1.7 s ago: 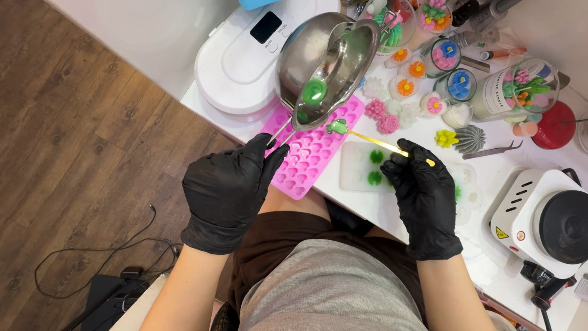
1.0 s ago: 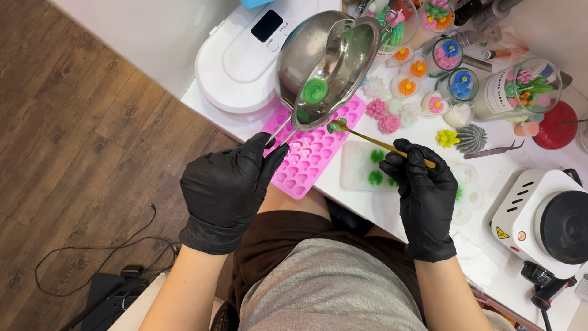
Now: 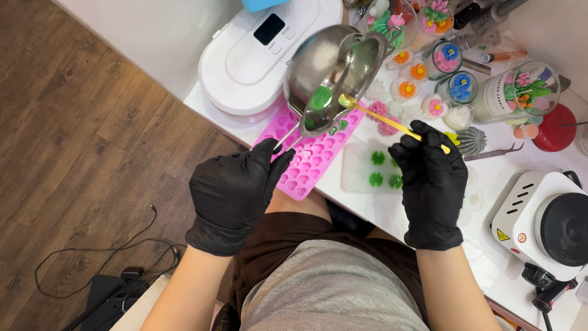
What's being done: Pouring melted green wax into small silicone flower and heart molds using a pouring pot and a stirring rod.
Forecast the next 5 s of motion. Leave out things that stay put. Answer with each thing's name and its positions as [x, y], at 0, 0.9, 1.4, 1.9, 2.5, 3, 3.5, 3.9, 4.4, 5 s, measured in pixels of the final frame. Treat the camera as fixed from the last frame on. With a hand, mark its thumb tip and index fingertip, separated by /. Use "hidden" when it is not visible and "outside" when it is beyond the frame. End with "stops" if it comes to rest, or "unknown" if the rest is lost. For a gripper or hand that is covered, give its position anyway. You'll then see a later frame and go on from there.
stainless steel pouring pot: [334, 79] [329, 71] [328, 68] [329, 71] [329, 73] [331, 78] [337, 87] [344, 94] [334, 91] [333, 88]
long gold stirring spoon: [395, 125] [388, 144] [382, 147] [382, 146] [390, 151] [390, 158] [395, 128] [375, 138] [387, 151] [389, 153]
left hand: [290, 153]/[271, 139] [284, 149]/[265, 136] [284, 149]/[263, 136] [284, 148]/[266, 137] [286, 149]/[266, 137] [288, 153]/[268, 139] [290, 160]/[271, 150] [295, 166]/[276, 155] [289, 159]/[269, 151] [288, 158]/[269, 149]
right hand: [434, 143]/[423, 129] [422, 159]/[412, 145] [416, 159]/[405, 148] [415, 158]/[405, 146] [423, 162]/[413, 151] [415, 173]/[411, 160] [430, 146]/[426, 132] [407, 148]/[398, 135] [423, 166]/[413, 152] [424, 167]/[417, 157]

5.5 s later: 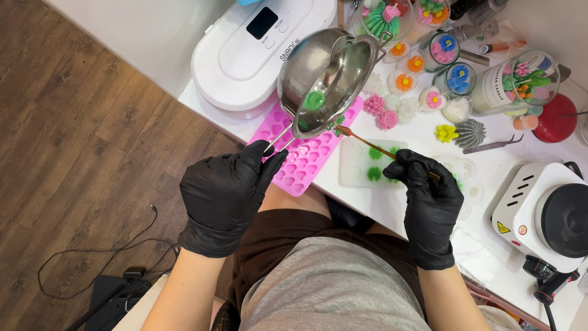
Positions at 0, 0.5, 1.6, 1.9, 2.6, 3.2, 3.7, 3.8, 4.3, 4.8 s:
stainless steel pouring pot: [326, 81] [330, 82] [340, 94] [326, 82] [327, 81] [324, 79] [325, 79] [327, 80] [346, 86] [344, 87]
long gold stirring spoon: [387, 153] [398, 143] [372, 137] [386, 144] [386, 150] [384, 157] [386, 153] [391, 148] [391, 125] [373, 133]
left hand: [282, 154]/[264, 143] [284, 154]/[266, 145] [291, 163]/[272, 156] [280, 153]/[262, 147] [280, 153]/[261, 148] [278, 152]/[259, 143] [278, 152]/[260, 145] [279, 152]/[262, 146] [292, 163]/[273, 157] [294, 163]/[273, 157]
right hand: [413, 167]/[408, 155] [436, 157]/[423, 144] [406, 150]/[392, 137] [422, 158]/[410, 146] [418, 164]/[414, 152] [403, 177]/[404, 166] [409, 168]/[407, 158] [425, 163]/[417, 151] [419, 143]/[418, 130] [407, 146]/[396, 131]

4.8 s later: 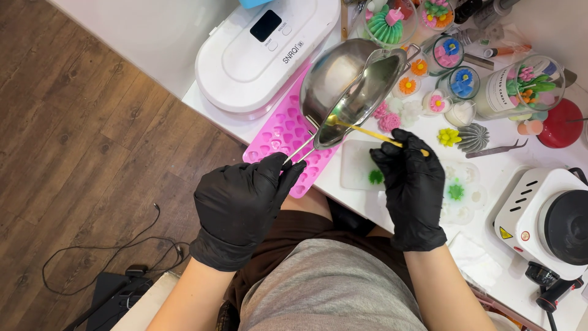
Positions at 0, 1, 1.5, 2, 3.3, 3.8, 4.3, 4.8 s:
stainless steel pouring pot: [350, 90] [350, 98] [323, 79] [323, 82] [335, 102] [318, 72] [326, 100] [417, 164]
long gold stirring spoon: [378, 136] [376, 142] [396, 149] [383, 158] [369, 140] [396, 152] [418, 143] [464, 167]
left hand: [299, 165]/[279, 159] [303, 166]/[281, 162] [281, 153]/[257, 147] [280, 155]/[258, 150] [293, 165]/[267, 168] [276, 153]/[248, 152] [282, 170]/[260, 159] [342, 208]/[328, 189]
right hand: [412, 149]/[401, 134] [411, 151]/[400, 139] [431, 162]/[425, 152] [406, 174]/[405, 165] [408, 142]/[391, 135] [427, 163]/[422, 156] [460, 160]/[452, 143] [518, 187]/[508, 170]

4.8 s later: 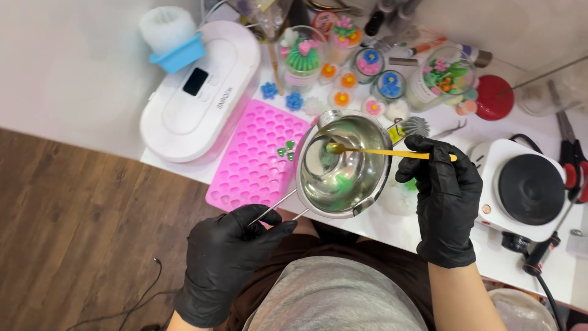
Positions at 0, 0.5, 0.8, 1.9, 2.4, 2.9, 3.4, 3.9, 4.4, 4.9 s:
stainless steel pouring pot: [342, 165] [356, 163] [259, 118] [254, 120] [257, 122] [255, 121] [258, 121] [257, 121] stops
long gold stirring spoon: [391, 153] [413, 157] [364, 129] [319, 123] [322, 123] [322, 121] [325, 121] [326, 120] [309, 130] [288, 142]
left hand: [288, 226]/[272, 213] [295, 230]/[280, 217] [222, 198]/[203, 193] [215, 190]/[197, 193] [214, 188]/[198, 190] [213, 188]/[197, 188] stops
right hand: [439, 157]/[427, 143] [461, 163]/[448, 153] [411, 143]/[395, 127] [342, 136]/[335, 116] [345, 135]/[337, 115] [346, 133]/[337, 113] [348, 132]/[339, 114] [348, 131]/[341, 112] [333, 142]/[331, 126] [317, 152]/[304, 146]

